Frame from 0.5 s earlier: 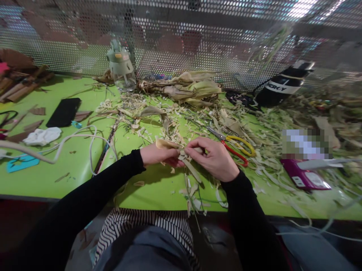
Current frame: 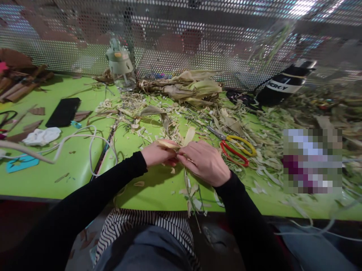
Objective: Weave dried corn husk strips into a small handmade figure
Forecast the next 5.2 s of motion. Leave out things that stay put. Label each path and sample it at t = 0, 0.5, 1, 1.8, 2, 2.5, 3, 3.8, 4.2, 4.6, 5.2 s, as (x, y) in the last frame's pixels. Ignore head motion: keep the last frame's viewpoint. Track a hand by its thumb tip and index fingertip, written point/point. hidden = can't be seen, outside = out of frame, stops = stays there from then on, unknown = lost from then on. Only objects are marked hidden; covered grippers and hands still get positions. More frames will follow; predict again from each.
woven corn husk figure: (178, 150) (181, 148) (181, 149) (183, 149) (181, 149) (179, 136) (177, 135) (177, 138) (181, 141) (185, 149) (195, 163)
left hand: (178, 155)/(181, 153) (183, 151)/(181, 145) (185, 153)/(181, 147) (185, 152)/(181, 147) (185, 152)/(182, 147) (179, 135)/(181, 127) (183, 135)/(183, 128) (184, 141)/(178, 135) (190, 150)/(182, 146) (190, 158)/(185, 159) (198, 167)/(198, 174)
right hand: (179, 154)/(181, 156) (186, 146)/(187, 148) (184, 146)/(184, 149) (187, 145)/(186, 145) (187, 145)/(186, 146) (174, 144)/(172, 150) (167, 159)/(167, 165) (186, 140)/(187, 148) (189, 138)/(186, 140) (184, 144)/(185, 137) (189, 149)/(194, 153)

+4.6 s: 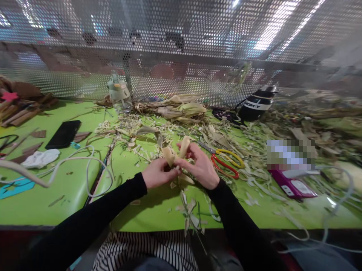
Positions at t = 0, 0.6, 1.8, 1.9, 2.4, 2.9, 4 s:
woven corn husk figure: (176, 163) (185, 177) (171, 158) (171, 159) (171, 154) (170, 154) (173, 161)
left hand: (182, 172)/(177, 173) (188, 180)/(189, 187) (178, 160)/(176, 161) (176, 159)/(174, 161) (172, 152)/(174, 150) (172, 151)/(173, 150) (179, 164)/(177, 164)
right hand: (175, 159)/(176, 152) (179, 163)/(184, 167) (178, 159)/(178, 167) (177, 162)/(178, 170) (169, 162)/(179, 172) (170, 163)/(178, 175) (174, 157)/(174, 150)

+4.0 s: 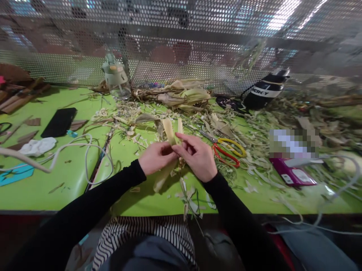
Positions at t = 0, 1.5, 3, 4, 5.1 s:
left hand: (181, 153)/(179, 154) (187, 150)/(185, 158) (177, 144)/(180, 146) (174, 151)/(176, 149) (177, 148)/(175, 150)
right hand: (176, 146)/(176, 138) (180, 141)/(175, 146) (173, 152)/(178, 159) (176, 156)/(178, 165) (183, 146)/(180, 147)

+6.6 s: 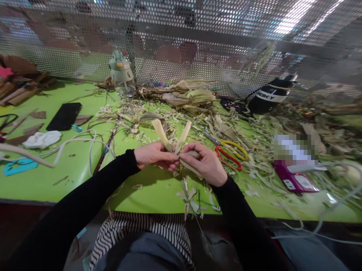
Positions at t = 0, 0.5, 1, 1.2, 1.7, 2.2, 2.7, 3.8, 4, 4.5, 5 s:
woven corn husk figure: (175, 156) (171, 139) (174, 150) (175, 152) (177, 150) (170, 154) (167, 162) (174, 150) (175, 149) (179, 156) (181, 163)
left hand: (183, 158)/(179, 159) (171, 139)/(172, 141) (179, 157)/(177, 159) (181, 161)/(178, 159) (183, 155)/(180, 159) (173, 160)/(174, 162) (170, 174)/(166, 172) (184, 156)/(182, 157) (183, 151)/(180, 156) (181, 159)/(176, 167) (186, 163)/(178, 172)
right hand: (181, 154)/(183, 153) (190, 144)/(191, 135) (177, 153)/(175, 151) (177, 152)/(179, 144) (180, 147)/(180, 144) (177, 161)/(166, 154) (170, 176)/(160, 172) (181, 155)/(174, 149) (183, 151)/(177, 148) (182, 151)/(175, 147) (183, 156)/(179, 155)

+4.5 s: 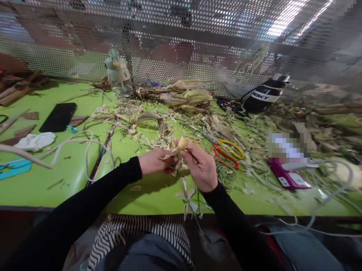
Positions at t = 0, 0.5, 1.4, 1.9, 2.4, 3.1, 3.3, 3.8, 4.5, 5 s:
woven corn husk figure: (178, 156) (180, 163) (179, 162) (179, 161) (179, 160) (176, 156) (177, 158) (175, 157) (180, 150) (180, 145)
left hand: (180, 159)/(175, 167) (185, 163)/(177, 172) (180, 166)/(181, 168) (182, 167)/(181, 170) (181, 163)/(182, 165) (176, 162)/(178, 160) (178, 166)/(181, 165) (176, 167)/(181, 160) (173, 160)/(175, 150) (178, 145)/(178, 142)
right hand: (181, 151)/(174, 147) (182, 156)/(178, 156) (184, 163)/(182, 165) (184, 164)/(182, 167) (186, 159)/(183, 160) (183, 157)/(180, 154) (183, 158)/(181, 158) (177, 169)/(173, 159) (181, 154)/(178, 150) (182, 152)/(181, 147)

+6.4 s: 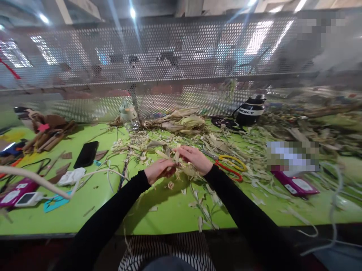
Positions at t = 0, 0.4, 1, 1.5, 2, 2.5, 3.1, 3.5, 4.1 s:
woven corn husk figure: (178, 159) (173, 158) (168, 162) (164, 159) (163, 157) (170, 162) (170, 168) (172, 164) (172, 166)
left hand: (179, 163)/(176, 169) (175, 161)/(175, 168) (166, 157)/(173, 164) (163, 154)/(169, 160) (166, 155)/(170, 155) (169, 160)/(169, 160) (172, 173)/(173, 166) (173, 166)/(174, 165) (171, 172)/(176, 170)
right hand: (175, 150)/(175, 156) (167, 154)/(170, 155) (169, 154)/(168, 160) (175, 151)/(179, 156) (161, 172)/(168, 180) (172, 155)/(175, 161) (174, 156)/(175, 158) (172, 158)/(175, 161) (172, 159)/(171, 156)

